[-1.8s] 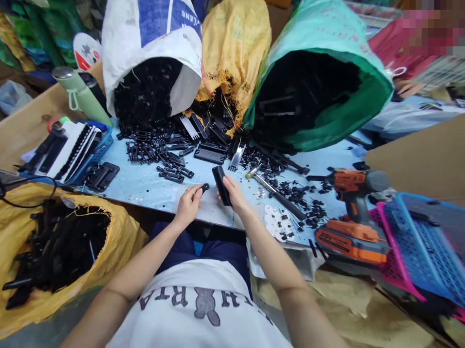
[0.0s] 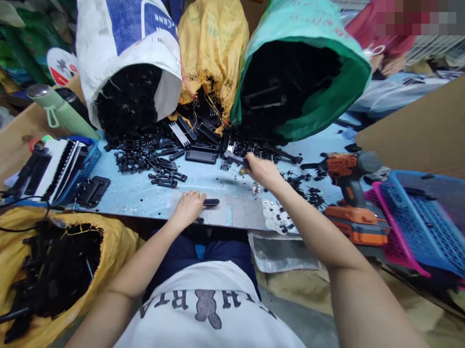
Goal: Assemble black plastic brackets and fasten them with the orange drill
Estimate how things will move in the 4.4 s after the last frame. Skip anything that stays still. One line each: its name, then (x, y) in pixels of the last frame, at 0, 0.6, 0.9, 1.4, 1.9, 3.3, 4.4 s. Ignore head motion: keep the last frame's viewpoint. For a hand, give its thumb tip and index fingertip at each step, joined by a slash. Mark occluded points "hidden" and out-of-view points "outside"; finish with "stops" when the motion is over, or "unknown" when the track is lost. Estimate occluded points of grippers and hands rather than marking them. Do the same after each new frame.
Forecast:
black plastic channel housing: (206, 203) (205, 208) (203, 210) (216, 206) (216, 206) (212, 205) (219, 209)
long black plastic arm: (236, 159) (230, 214) (227, 211) (240, 214) (247, 213) (230, 214) (230, 213)
left hand: (205, 205)/(207, 197) (222, 221)/(216, 202) (221, 218)/(214, 205) (241, 168)/(242, 169) (210, 182)/(210, 176) (197, 205)/(198, 201) (227, 218)/(224, 203)
right hand: (243, 170)/(246, 164) (229, 216)/(233, 211) (228, 213)/(232, 209) (238, 218)/(241, 212) (274, 169)/(272, 162) (231, 205)/(228, 202) (233, 217)/(227, 205)

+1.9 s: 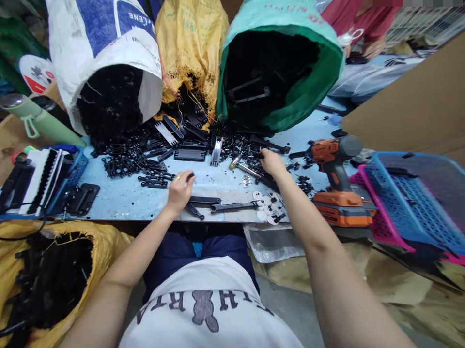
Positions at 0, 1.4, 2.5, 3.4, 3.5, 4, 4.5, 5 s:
black plastic channel housing: (205, 201) (201, 201) (209, 205) (219, 246) (218, 209) (198, 168) stops
black plastic channel housing: (217, 151) (217, 151) (217, 151) (217, 151) (217, 151) (220, 151) (214, 186) (210, 189)
short black plastic link: hidden hidden hidden hidden hidden hidden (181, 177) (199, 191)
long black plastic arm: (235, 206) (219, 208) (220, 207) (236, 245) (228, 215) hidden hidden hidden
left hand: (196, 178)/(197, 172) (186, 202)/(188, 198) (217, 212)/(214, 198) (208, 252)/(222, 220) (216, 225)/(215, 195) (184, 171)/(185, 164) (181, 181)/(181, 173) (196, 195)/(199, 184)
right hand: (262, 160)/(259, 154) (219, 199)/(216, 197) (223, 211)/(217, 200) (222, 205)/(207, 199) (209, 176)/(206, 171) (219, 153)/(227, 144) (215, 188)/(219, 175) (210, 196)/(205, 183)

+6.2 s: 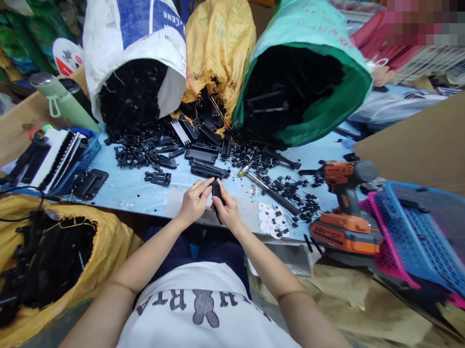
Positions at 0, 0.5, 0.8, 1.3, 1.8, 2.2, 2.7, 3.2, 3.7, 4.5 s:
black plastic channel housing: (217, 198) (211, 203) (208, 204) (206, 205) (206, 207) (210, 204) (217, 202) (212, 202) (213, 202) (200, 207)
long black plastic arm: hidden hidden (252, 134) (230, 203) (229, 214) (234, 211) (245, 215) stops
left hand: (209, 188)/(215, 180) (207, 200)/(220, 196) (208, 203)/(211, 192) (217, 191)/(217, 181) (223, 220)/(219, 203) (233, 207)/(231, 193) (238, 167)/(239, 166) (198, 196)/(194, 193) (196, 196)/(199, 195) (203, 213)/(198, 215)
right hand: (213, 199)/(215, 180) (233, 138)/(227, 124) (245, 138)/(242, 131) (230, 213)/(228, 203) (230, 219)/(236, 215) (236, 214)/(241, 210) (266, 182)/(263, 179) (252, 185)/(249, 183) (234, 204)/(230, 207) (206, 205)/(193, 194)

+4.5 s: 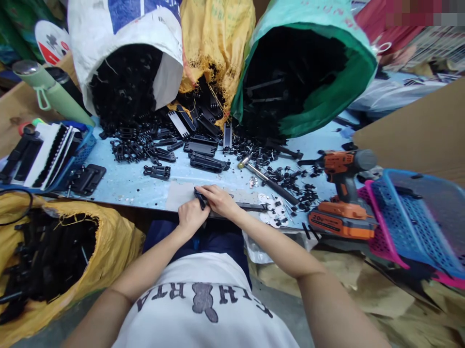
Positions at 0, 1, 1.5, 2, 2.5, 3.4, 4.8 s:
black plastic channel housing: (201, 199) (220, 200) (234, 269) (207, 190) (207, 174) (207, 162) (207, 162)
black plastic channel housing: (200, 148) (200, 148) (200, 148) (198, 148) (193, 140) (203, 188) (212, 196)
short black plastic link: hidden hidden (157, 174) (157, 174) (157, 174) (165, 180) hidden
long black plastic arm: (248, 207) (236, 205) (257, 286) (220, 196) hidden hidden hidden
left hand: (204, 205)/(199, 207) (223, 198)/(213, 198) (210, 257)/(225, 254) (220, 203)/(218, 185) (218, 185)/(221, 174) (168, 184)/(168, 177) (206, 196)/(215, 188)
right hand: (207, 197)/(194, 187) (236, 208)/(247, 208) (244, 249)/(222, 246) (204, 153)/(203, 146) (196, 149)/(199, 138) (204, 193)/(199, 181) (268, 151)/(268, 143)

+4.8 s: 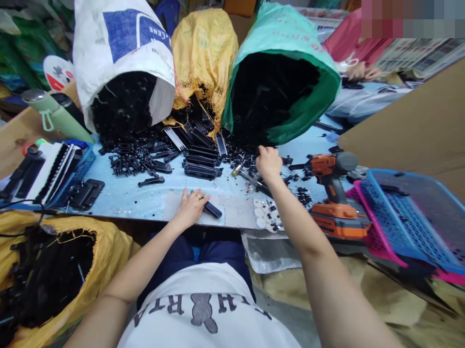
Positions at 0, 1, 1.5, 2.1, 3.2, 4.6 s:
long black plastic arm: hidden (225, 218) (224, 213) (230, 215) (239, 217) (230, 214)
left hand: (201, 206)/(210, 198) (220, 225)/(216, 205) (217, 220)/(214, 204) (237, 202)/(237, 193) (186, 196)/(192, 197) (215, 220)/(220, 206)
right hand: (257, 160)/(256, 153) (227, 221)/(232, 217) (228, 217)/(231, 212) (233, 217)/(237, 213) (244, 185)/(240, 181) (229, 220)/(223, 205)

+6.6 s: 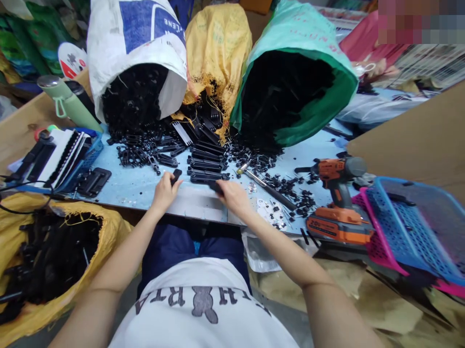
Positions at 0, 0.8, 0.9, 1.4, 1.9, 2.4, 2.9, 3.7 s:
black plastic channel housing: (217, 188) (217, 195) (219, 195) (214, 205) (212, 202) (215, 203) (208, 203) (209, 205)
short black plastic link: (175, 177) (207, 189) (209, 189) hidden hidden hidden hidden hidden
long black plastic arm: hidden hidden hidden hidden hidden (235, 194) (230, 216) (231, 209)
left hand: (177, 182)/(174, 180) (208, 191)/(211, 180) (210, 192)/(214, 182) (200, 203)/(199, 190) (211, 206)/(216, 197) (215, 186)/(209, 183) (226, 212)/(224, 195) (226, 215)/(223, 201)
right hand: (218, 196)/(217, 186) (217, 202)/(215, 183) (216, 203)/(215, 184) (255, 158)/(255, 155) (276, 157)/(274, 152) (225, 208)/(222, 215) (237, 221)/(238, 216) (234, 212)/(238, 211)

